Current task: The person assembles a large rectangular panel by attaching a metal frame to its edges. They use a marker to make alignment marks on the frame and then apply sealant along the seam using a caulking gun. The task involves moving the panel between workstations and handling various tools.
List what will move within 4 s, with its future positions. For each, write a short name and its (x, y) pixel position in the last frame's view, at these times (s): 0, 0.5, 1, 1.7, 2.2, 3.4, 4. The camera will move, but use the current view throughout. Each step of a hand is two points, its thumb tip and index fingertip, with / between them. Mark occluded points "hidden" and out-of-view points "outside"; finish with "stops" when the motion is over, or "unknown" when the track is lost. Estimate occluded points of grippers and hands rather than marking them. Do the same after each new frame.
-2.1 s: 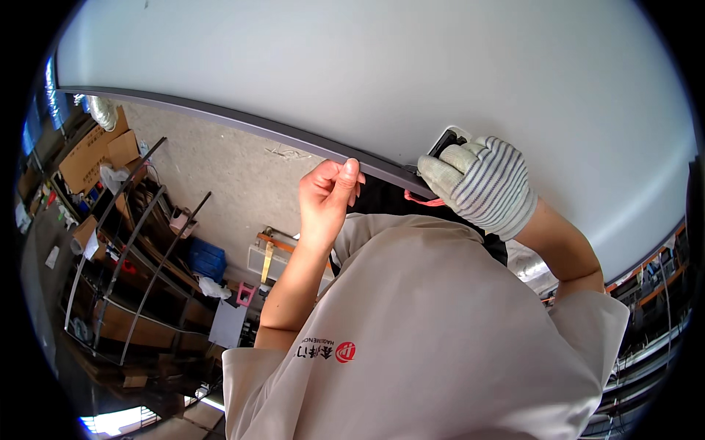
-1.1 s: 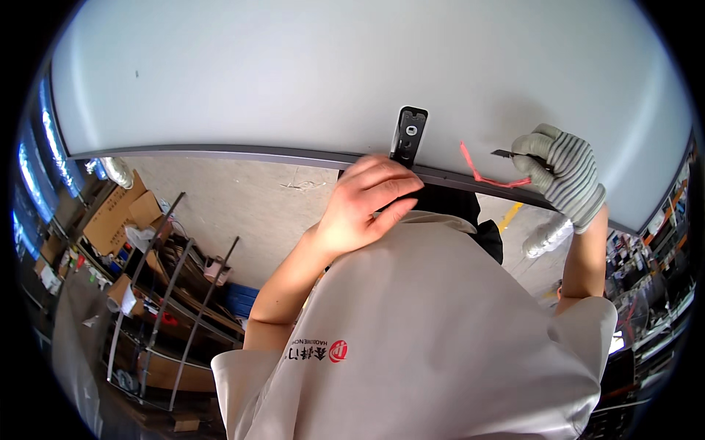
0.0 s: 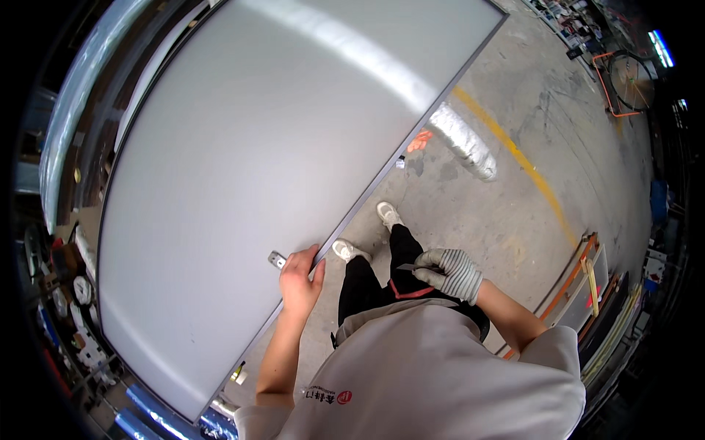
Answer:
small metal scraper blade with red strap: (411, 267) (510, 214) (557, 143) (511, 45) (507, 47) (517, 36) (505, 22)
left hand: (321, 262)/(317, 249) (427, 180)/(427, 175) (505, 100)/(503, 98) (502, 32)/(504, 36) outside outside outside
right hand: (420, 275)/(420, 267) (517, 219)/(515, 216) (561, 148)/(561, 147) (516, 46)/(512, 47) (510, 44)/(508, 47) (519, 34)/(517, 36) (508, 22)/(507, 24)

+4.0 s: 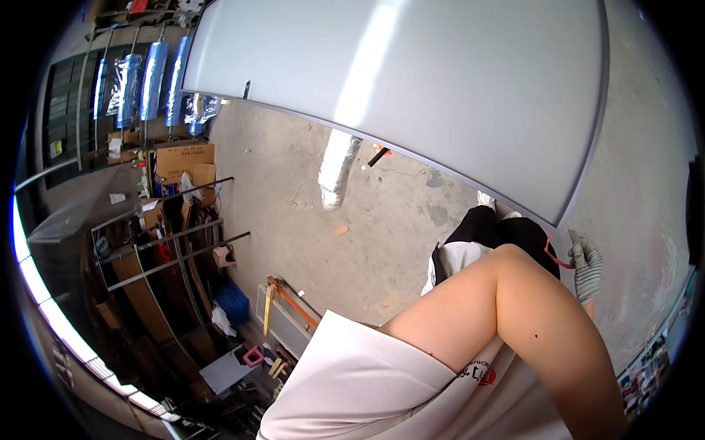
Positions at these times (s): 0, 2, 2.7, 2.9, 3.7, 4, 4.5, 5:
small metal scraper blade with red strap: (575, 239) (548, 210) (546, 211) (549, 218) (548, 218) (548, 217) (580, 179) (600, 153)
right hand: (576, 245)/(572, 243) (554, 195)/(544, 205) (549, 201)/(549, 199) (552, 206)/(550, 204) (550, 205)/(549, 203) (549, 208)/(548, 204) (587, 173)/(584, 173) (606, 156)/(601, 153)

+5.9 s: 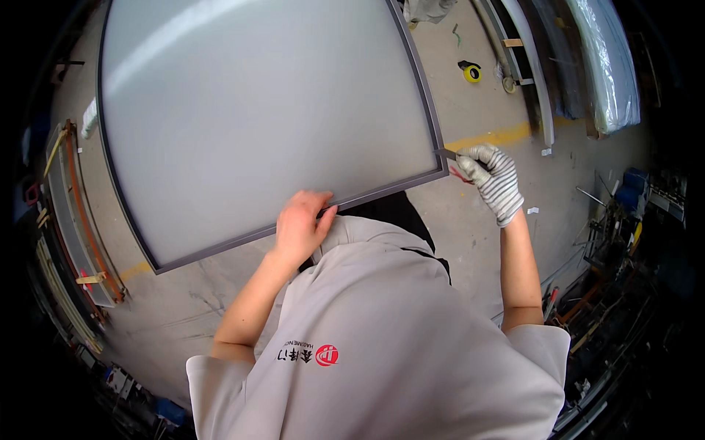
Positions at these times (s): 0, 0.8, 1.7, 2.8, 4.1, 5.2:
small metal scraper blade with red strap: (451, 155) (399, 79) (422, 115) (411, 78) (427, 158) (413, 139)
left hand: (332, 210)/(329, 198) (385, 218)/(359, 224) (479, 230)/(473, 231) (329, 229)/(320, 235) (270, 212)/(272, 225) (274, 215)/(279, 225)
right hand: (460, 164)/(459, 158) (402, 65)/(396, 76) (425, 94)/(418, 108) (416, 73)/(411, 82) (425, 147)/(420, 145) (412, 141)/(416, 133)

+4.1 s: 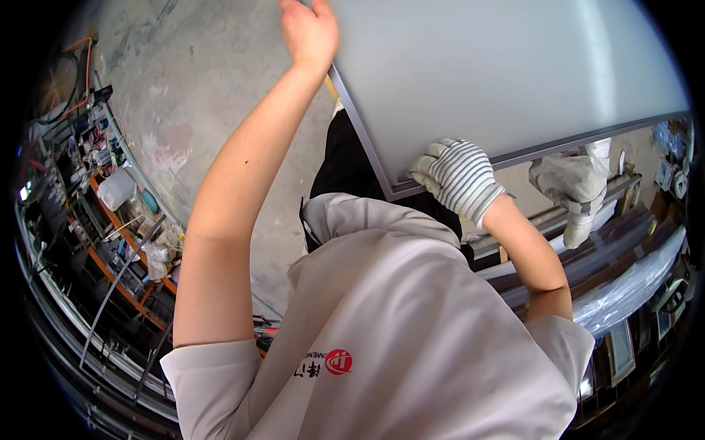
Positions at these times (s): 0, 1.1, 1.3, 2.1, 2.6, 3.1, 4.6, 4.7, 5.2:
small metal scraper blade with red strap: (409, 178) (431, 159) (429, 123) outside outside outside outside stops
left hand: outside/(296, 5) (311, 4)/(296, 13) (322, 21)/(312, 17) (203, 30)/(209, 32) outside unknown
right hand: (422, 174)/(423, 168) (430, 158)/(436, 162) (430, 137)/(416, 144) outside outside outside outside stops

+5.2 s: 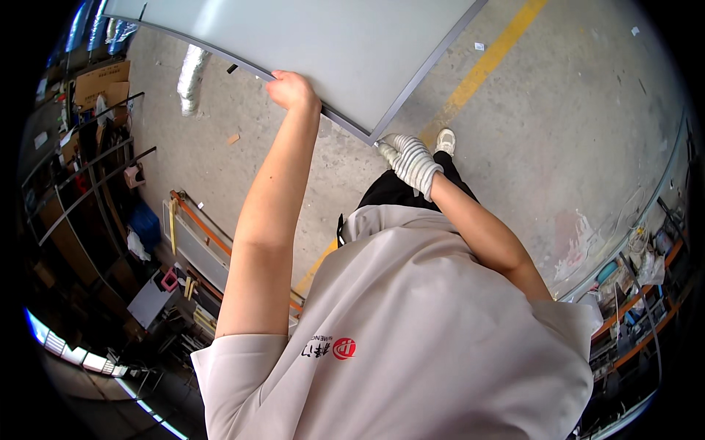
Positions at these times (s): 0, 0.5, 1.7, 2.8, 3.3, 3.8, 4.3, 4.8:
left hand: (276, 72)/(289, 76) (276, 71)/(290, 74) (250, 55)/(253, 68) stops

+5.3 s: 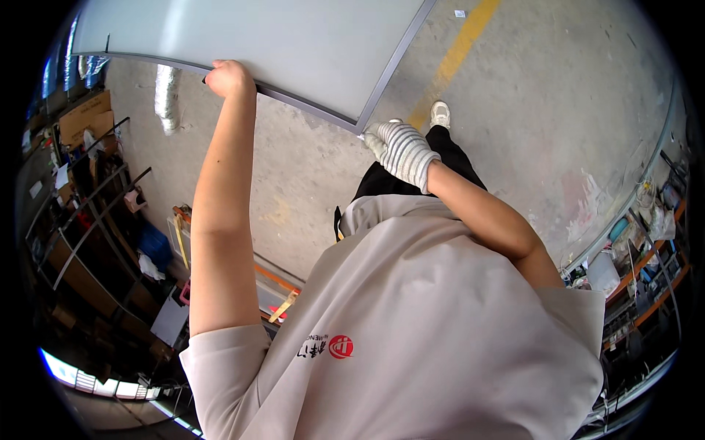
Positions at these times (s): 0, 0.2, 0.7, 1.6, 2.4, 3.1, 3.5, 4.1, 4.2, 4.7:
small metal scraper blade with red strap: (365, 136) (368, 153) (365, 134) (366, 134) (367, 128) (364, 133) (364, 136) (364, 133) (366, 133) (370, 137)
right hand: (367, 139)/(369, 139) (372, 153)/(380, 154) (367, 133)/(371, 138) (369, 133)/(371, 135) (372, 132)/(374, 130) (366, 135)/(368, 138) (367, 138)/(367, 144) (367, 136)/(369, 140) (368, 135)/(370, 139) (371, 139)/(375, 144)

